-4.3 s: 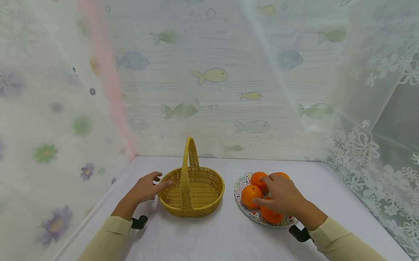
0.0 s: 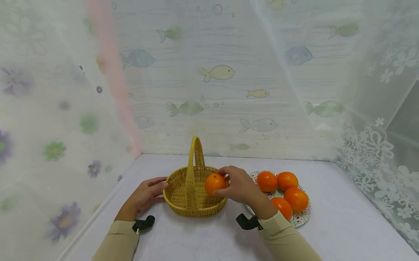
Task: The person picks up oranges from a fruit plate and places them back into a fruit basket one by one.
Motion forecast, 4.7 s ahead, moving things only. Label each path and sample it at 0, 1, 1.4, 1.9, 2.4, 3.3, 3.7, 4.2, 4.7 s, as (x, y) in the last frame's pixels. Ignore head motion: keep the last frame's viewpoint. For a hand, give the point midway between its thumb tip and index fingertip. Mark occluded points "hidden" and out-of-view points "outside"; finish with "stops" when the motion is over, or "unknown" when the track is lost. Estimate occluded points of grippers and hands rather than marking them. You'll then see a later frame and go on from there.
orange: (216, 186) (209, 198) stops
right hand: (213, 183) (207, 196) (208, 196) (209, 194) (217, 186) (241, 172) (250, 172) (254, 176) (253, 180)

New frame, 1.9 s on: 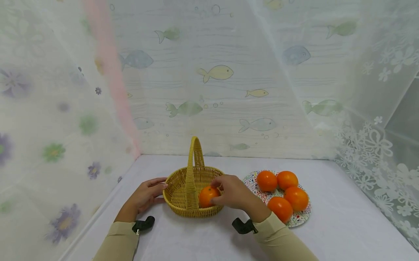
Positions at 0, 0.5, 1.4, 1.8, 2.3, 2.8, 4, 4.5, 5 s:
orange: (266, 181) (266, 181) (266, 181) (266, 181) (266, 182) (262, 182) (258, 181) (254, 175) (249, 171)
right hand: (209, 194) (217, 186) (240, 172) (249, 172) (253, 176) (253, 180) (251, 181) (249, 174) (247, 168)

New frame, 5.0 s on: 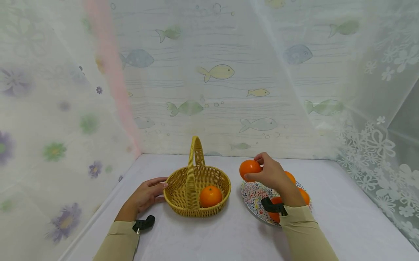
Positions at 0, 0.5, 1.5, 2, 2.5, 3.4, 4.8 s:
orange: (250, 171) (248, 169) (229, 175) (223, 178) (222, 178) (219, 182) (210, 194)
right hand: (248, 167) (244, 167) (227, 175) (219, 178) (217, 178) (214, 182) (206, 193)

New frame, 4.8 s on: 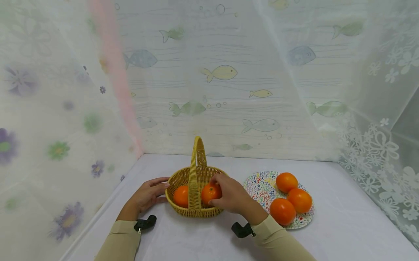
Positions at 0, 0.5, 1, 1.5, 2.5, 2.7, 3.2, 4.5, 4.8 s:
orange: (283, 212) (283, 212) (283, 212) (283, 212) hidden hidden (282, 211) (278, 207) (273, 204)
right hand: (208, 193) (208, 194) (207, 193) (214, 190) (241, 196) (248, 198) (265, 205) (268, 209) (265, 204)

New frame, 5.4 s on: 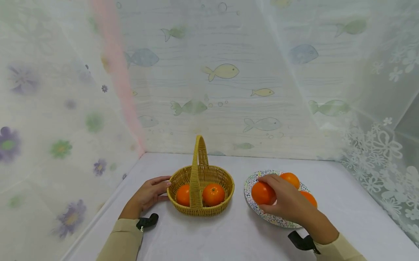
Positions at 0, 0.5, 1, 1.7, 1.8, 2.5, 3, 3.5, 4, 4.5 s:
orange: (264, 194) (256, 185) (245, 177) (240, 175) (239, 176) (236, 180) (233, 180) (225, 182) (221, 186) (220, 189)
right hand: (256, 194) (250, 185) (241, 178) (235, 175) (233, 176) (230, 180) (227, 180) (223, 183) (221, 188) (219, 189)

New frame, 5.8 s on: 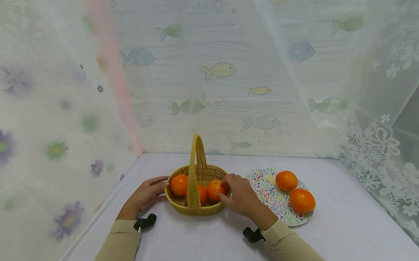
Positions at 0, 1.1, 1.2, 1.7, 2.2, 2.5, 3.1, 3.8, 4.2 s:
right hand: (218, 190) (228, 183) (230, 181) (244, 174) (260, 170) (267, 171) (278, 176) (282, 178) (282, 177)

